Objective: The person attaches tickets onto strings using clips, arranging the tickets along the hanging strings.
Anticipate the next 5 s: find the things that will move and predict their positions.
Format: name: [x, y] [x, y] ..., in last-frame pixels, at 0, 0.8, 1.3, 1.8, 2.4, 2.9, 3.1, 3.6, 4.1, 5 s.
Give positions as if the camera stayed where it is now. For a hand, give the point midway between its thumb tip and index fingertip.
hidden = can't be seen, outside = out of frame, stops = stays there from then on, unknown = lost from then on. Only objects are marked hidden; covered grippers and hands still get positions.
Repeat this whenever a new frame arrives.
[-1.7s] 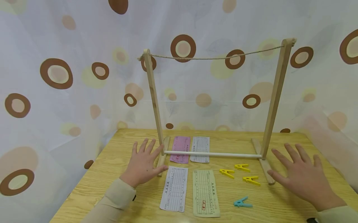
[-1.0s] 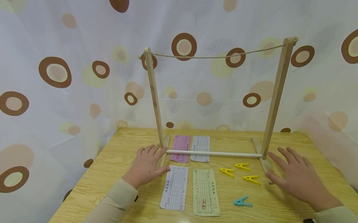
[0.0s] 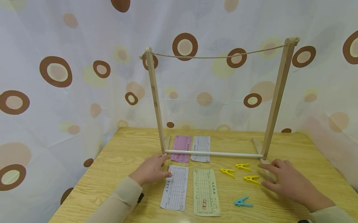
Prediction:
white paper ticket: [176, 188] [176, 188] [176, 188] [176, 188] [174, 187] [175, 185] [174, 183] [174, 182] [174, 180] [175, 174]
yellow clothespin: [252, 180] [252, 180] [252, 180] [252, 180] [251, 180] [252, 180] [253, 180] [253, 179] [256, 179] [258, 172]
left hand: [176, 163] [177, 168] [177, 169] [176, 170] [174, 171] [173, 168] [173, 167] [175, 163] [175, 161] [175, 155]
right hand: [259, 172] [257, 178] [257, 180] [256, 180] [256, 180] [256, 180] [257, 180] [258, 179] [259, 177] [259, 170]

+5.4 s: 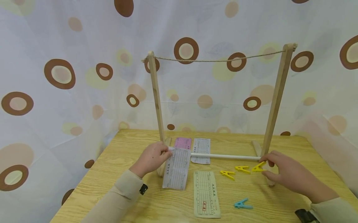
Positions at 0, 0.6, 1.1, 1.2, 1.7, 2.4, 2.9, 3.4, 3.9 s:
white paper ticket: [177, 168] [181, 158] [184, 151] [184, 150] [190, 143] [200, 130] [210, 119] [222, 112] [234, 104]
yellow clothespin: [259, 168] [262, 157] [261, 145] [261, 142] [262, 132] [263, 117] [265, 103] [268, 80] [276, 55]
left hand: [176, 154] [176, 146] [177, 138] [178, 137] [183, 130] [194, 117] [203, 106] [216, 99] [227, 91]
right hand: [260, 166] [264, 156] [265, 145] [264, 143] [266, 132] [268, 117] [270, 104] [274, 82] [286, 54]

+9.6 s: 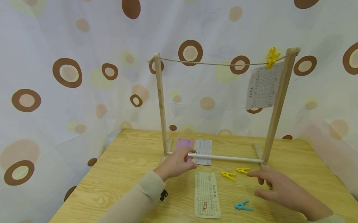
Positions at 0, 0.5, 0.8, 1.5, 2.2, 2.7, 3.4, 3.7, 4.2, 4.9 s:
pale green paper ticket: [207, 195] [207, 195] [207, 195] [207, 195] [208, 195] [210, 198] [217, 190] [215, 187] [213, 186] [214, 185]
blue clothespin: [243, 206] [243, 206] [243, 206] [243, 206] [243, 206] [243, 206] [243, 206] [243, 206] [243, 204] [247, 198]
left hand: [200, 157] [204, 162] [205, 169] [204, 173] [203, 175] [202, 178] [199, 178] [199, 174] [200, 170] [202, 168]
right hand: [251, 180] [248, 188] [246, 192] [246, 197] [245, 199] [245, 199] [244, 200] [246, 201] [248, 199] [249, 194]

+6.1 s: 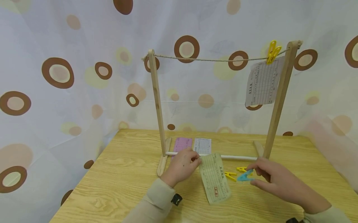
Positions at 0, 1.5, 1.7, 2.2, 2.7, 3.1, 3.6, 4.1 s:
pale green paper ticket: [215, 178] [210, 157] [211, 155] [213, 144] [212, 129] [211, 121] [215, 113] [224, 104]
blue clothespin: [245, 177] [247, 150] [247, 145] [243, 132] [243, 113] [244, 103] [249, 81] [249, 63]
left hand: [205, 160] [203, 144] [204, 141] [206, 131] [205, 116] [204, 108] [208, 100] [216, 91]
right hand: [250, 174] [252, 149] [252, 143] [249, 130] [249, 112] [251, 102] [256, 81] [256, 61]

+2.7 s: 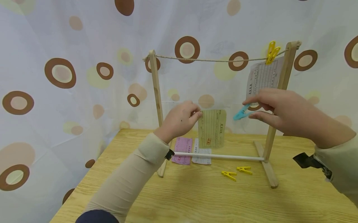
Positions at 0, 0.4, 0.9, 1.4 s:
pale green paper ticket: [212, 129] [211, 121] [215, 113] [224, 105]
blue clothespin: [242, 113] [244, 103] [248, 81] [248, 63]
left hand: [205, 116] [204, 108] [208, 100] [216, 92]
right hand: [249, 112] [251, 102] [256, 81] [256, 61]

